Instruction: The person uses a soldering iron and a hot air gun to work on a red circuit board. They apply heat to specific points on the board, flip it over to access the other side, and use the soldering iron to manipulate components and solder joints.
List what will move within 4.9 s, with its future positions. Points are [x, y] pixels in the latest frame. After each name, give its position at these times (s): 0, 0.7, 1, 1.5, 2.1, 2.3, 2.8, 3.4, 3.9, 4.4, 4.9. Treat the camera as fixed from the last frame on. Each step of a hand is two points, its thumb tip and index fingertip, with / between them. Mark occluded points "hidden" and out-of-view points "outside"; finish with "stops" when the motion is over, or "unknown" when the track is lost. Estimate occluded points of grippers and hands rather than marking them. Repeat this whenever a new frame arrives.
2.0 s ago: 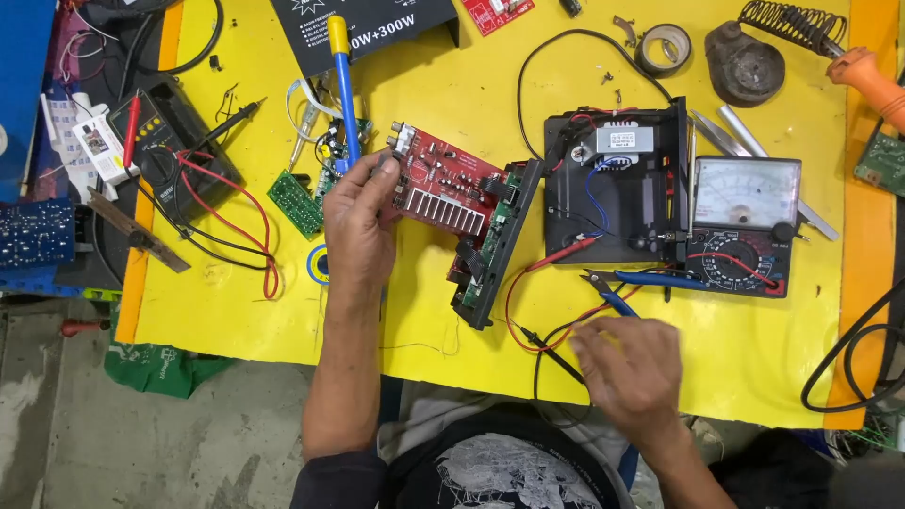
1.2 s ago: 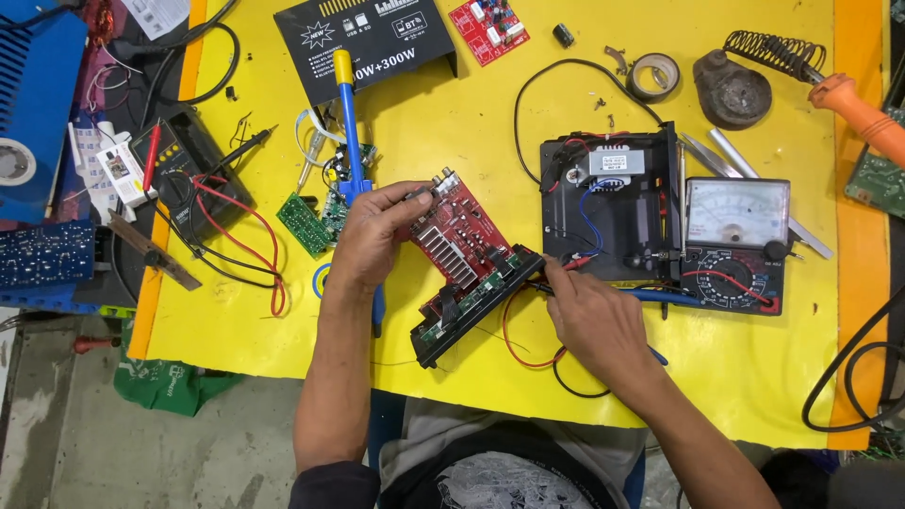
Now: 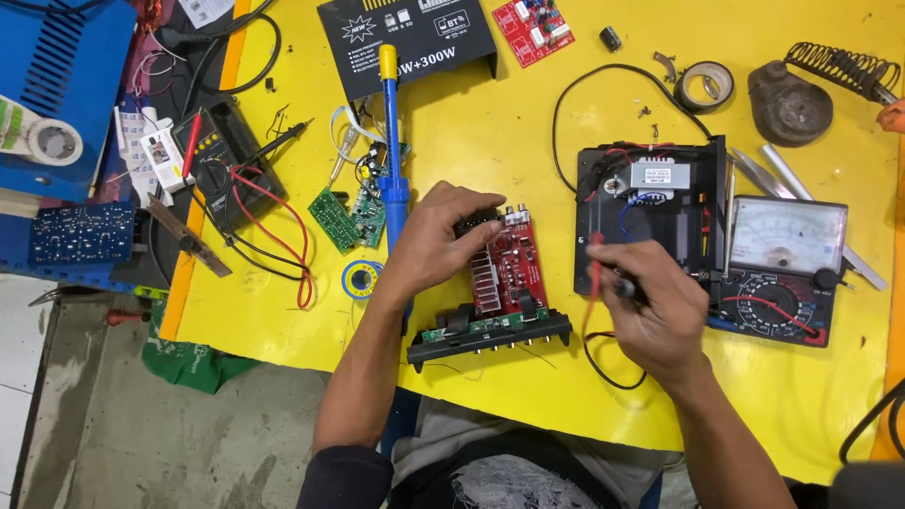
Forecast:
red multimeter probe: [595, 264] [525, 256] [523, 260] [496, 253] [502, 252] [503, 254] [503, 255] [503, 256] [496, 248] stops
black multimeter probe: [622, 287] [540, 243] [536, 246] [566, 259] [565, 270] stops
left hand: [496, 232]/[502, 201] [519, 257]/[524, 222] [516, 257]/[526, 241] [509, 253]/[520, 248] [517, 254]/[521, 251] [515, 258]/[521, 253] [514, 260]/[519, 255] [517, 260]/[519, 254] [516, 251]/[518, 249] stops
right hand: [597, 263]/[595, 254] [526, 237]/[519, 235] [520, 252]/[511, 230] [585, 261]/[548, 238] [548, 263]/[542, 250] [545, 265]/[538, 251] [543, 266]/[539, 252] [544, 266]/[539, 252] [546, 265]/[542, 253] [546, 266]/[543, 253] [540, 270]/[536, 257]

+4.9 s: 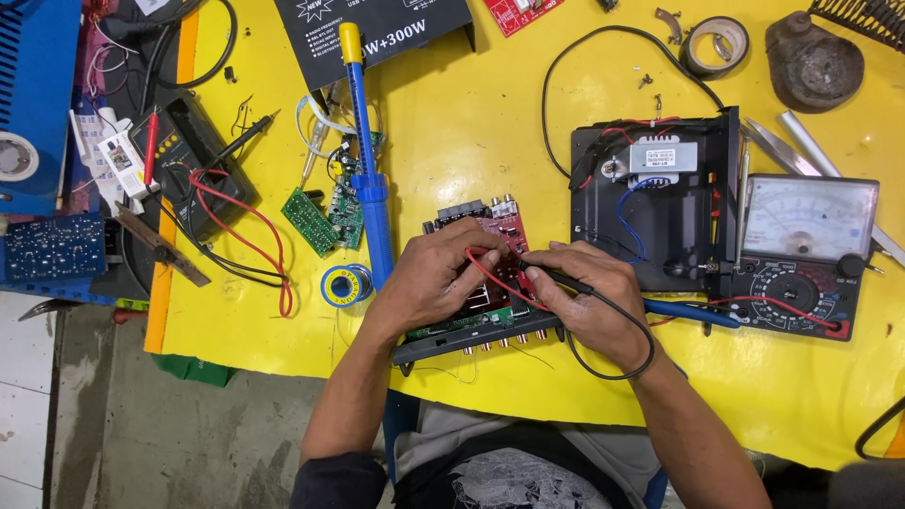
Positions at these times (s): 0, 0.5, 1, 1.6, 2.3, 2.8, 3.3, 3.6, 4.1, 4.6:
red amplifier circuit board with black front panel: [488, 288] [488, 288] [488, 288] [488, 288] [488, 288] [488, 288] [481, 239] [508, 198] [517, 195] [529, 196]
red multimeter probe: [472, 253] [473, 252] [475, 252] [474, 251] [474, 254] [533, 271] [676, 263] [634, 261] [620, 220] [640, 211]
black multimeter probe: [556, 274] [556, 275] [557, 276] [556, 276] [560, 277] [581, 270] [691, 253] [641, 254] [631, 204] [620, 193]
left hand: [496, 253]/[507, 249] [498, 253]/[508, 248] [498, 252]/[508, 247] [497, 251]/[507, 246] [499, 254]/[511, 245] [518, 300]/[537, 234] [468, 300]/[483, 275] [474, 244]/[493, 225] [479, 261]/[499, 241] [508, 282]/[517, 241]
right hand: [530, 273]/[525, 259] [533, 273]/[526, 257] [535, 271]/[526, 255] [533, 272]/[526, 256] [538, 270]/[528, 254] [547, 272]/[544, 255] [654, 253]/[661, 241] [608, 231]/[604, 225] [586, 177]/[591, 163] [584, 183]/[584, 167]

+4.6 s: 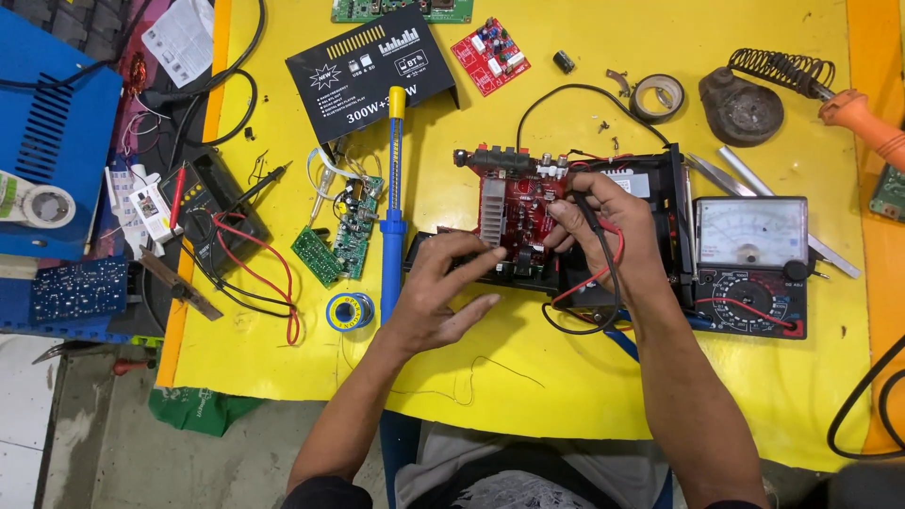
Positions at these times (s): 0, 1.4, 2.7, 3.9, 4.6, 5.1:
red multimeter probe: [605, 226] [588, 229] [579, 234] [567, 226] [572, 231] [575, 229]
black multimeter probe: [587, 212] [573, 211] [565, 215] [575, 216] stops
left hand: [496, 294]/[501, 255] [530, 229]/[531, 210] [526, 232]/[534, 206] [492, 213]/[445, 154] [471, 202]/[450, 144] [475, 205]/[453, 144]
right hand: [555, 205]/[556, 193] [548, 214]/[551, 180] [549, 214]/[555, 178] [535, 209]/[557, 188] [539, 215]/[547, 210] [540, 212]/[546, 208]

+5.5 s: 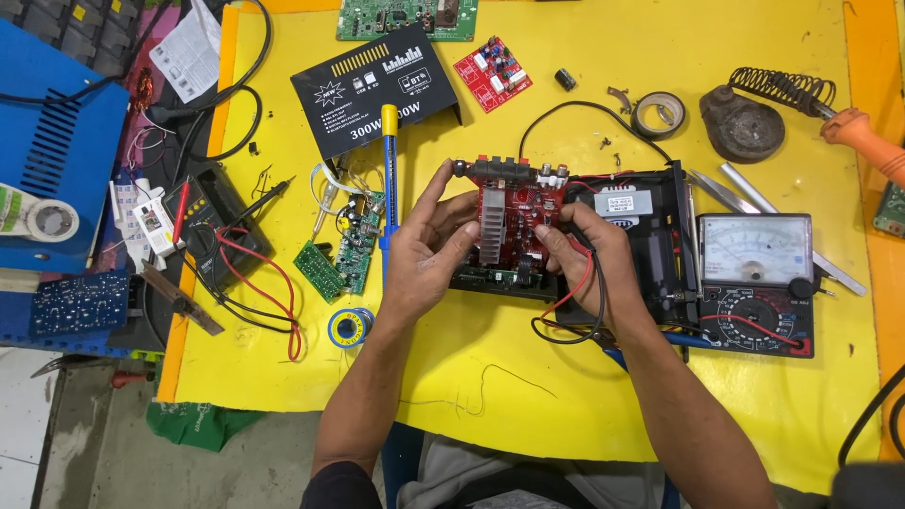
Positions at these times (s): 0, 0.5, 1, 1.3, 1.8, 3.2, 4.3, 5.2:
red amplifier circuit board with black front panel: [512, 226] [488, 228] [482, 257] [481, 263] [484, 263] [472, 264] stops
red multimeter probe: [577, 246] [573, 253] [562, 263] [556, 277] [568, 274] [601, 237] stops
black multimeter probe: [580, 238] [577, 226] [558, 242] [545, 250] [562, 247] [553, 267] stops
blue desoldering pump with yellow cap: [392, 230] [392, 230] [392, 230] [392, 230] [392, 230] [466, 302] [487, 400] [287, 323]
orange soldering iron: [847, 127] [847, 127] [847, 127] [847, 127] [847, 127] hidden [558, 308] [579, 342]
left hand: [473, 229]/[447, 163] [467, 267]/[462, 218] [460, 316]/[457, 262] [473, 306]/[452, 249] [483, 289]/[463, 248] [485, 345]/[475, 294] [472, 418]/[488, 375] [245, 348]/[339, 275]
right hand: [541, 228]/[544, 223] [539, 239]/[535, 229] [537, 252]/[519, 246] [523, 271]/[513, 263] [535, 253]/[523, 244] [875, 283]/[842, 296] [600, 373]/[569, 323] [602, 354]/[604, 341]

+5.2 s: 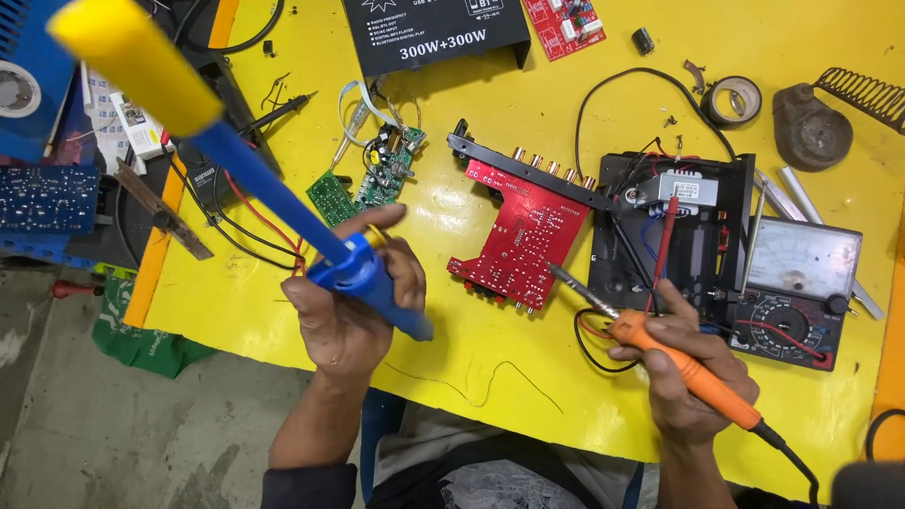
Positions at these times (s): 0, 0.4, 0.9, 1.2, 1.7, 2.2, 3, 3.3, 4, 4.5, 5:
blue desoldering pump with yellow cap: [346, 266] [361, 251] [395, 253] [399, 256] [402, 261] [389, 259] [382, 271] [387, 250] [376, 254] [349, 228] [338, 263]
orange soldering iron: [632, 329] [603, 326] [601, 326] [600, 326] [599, 329] [598, 328] [590, 333] [593, 331] [598, 332] [586, 311] [588, 311]
left hand: [296, 288]/[401, 217] [333, 284]/[373, 215] [381, 287]/[404, 217] [391, 295]/[410, 221] [394, 298]/[415, 224] [379, 296]/[406, 224] [375, 307]/[390, 241] [375, 279]/[398, 218] [358, 288]/[385, 218] [299, 239]/[371, 198] [291, 284]/[359, 230]
right hand: [655, 345]/[658, 332] [623, 341]/[623, 323] [625, 342]/[624, 325] [620, 342]/[621, 325] [622, 348]/[620, 329] [617, 349]/[617, 328] [608, 360]/[611, 337] [609, 360]/[615, 337] [609, 360]/[614, 337] [546, 342]/[568, 327] [545, 336]/[572, 328]

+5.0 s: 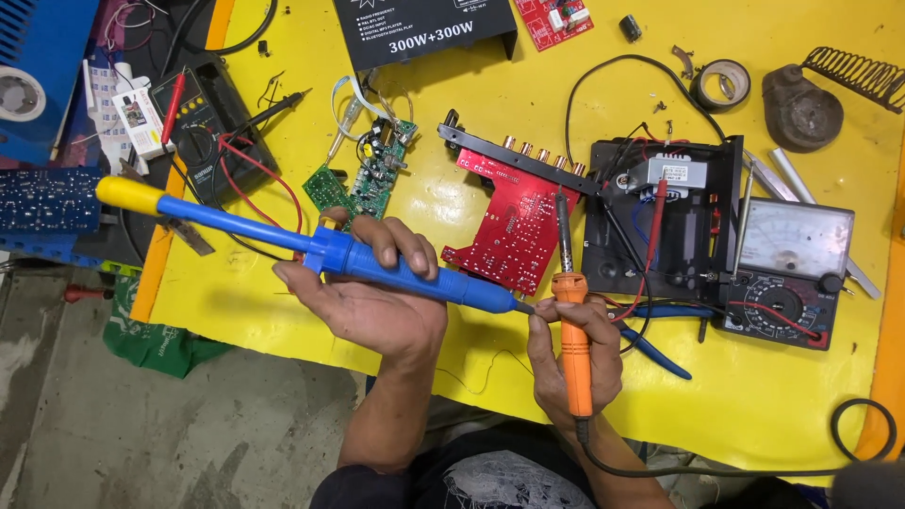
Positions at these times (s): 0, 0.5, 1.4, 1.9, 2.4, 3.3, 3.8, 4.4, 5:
blue desoldering pump with yellow cap: [328, 250] [271, 272] [364, 235] [372, 230] [367, 229] [381, 260] [413, 251] [421, 246] [425, 245]
orange soldering iron: [570, 290] [550, 301] [590, 322] [591, 321] [596, 303] [630, 336] [625, 334] [623, 333] [621, 341]
left hand: [284, 271]/[347, 217] [222, 305]/[286, 231] [351, 263]/[372, 201] [359, 257]/[384, 198] [351, 256]/[380, 196] [370, 276]/[394, 241] [406, 280]/[427, 219] [418, 278]/[433, 214] [422, 275]/[439, 214]
right hand: [535, 321]/[560, 311] [526, 337]/[537, 326] [605, 336]/[613, 327] [606, 335]/[614, 325] [616, 309]/[619, 299] [648, 349]/[655, 339] [644, 344]/[648, 337] [643, 346]/[644, 336] [634, 355]/[639, 348]

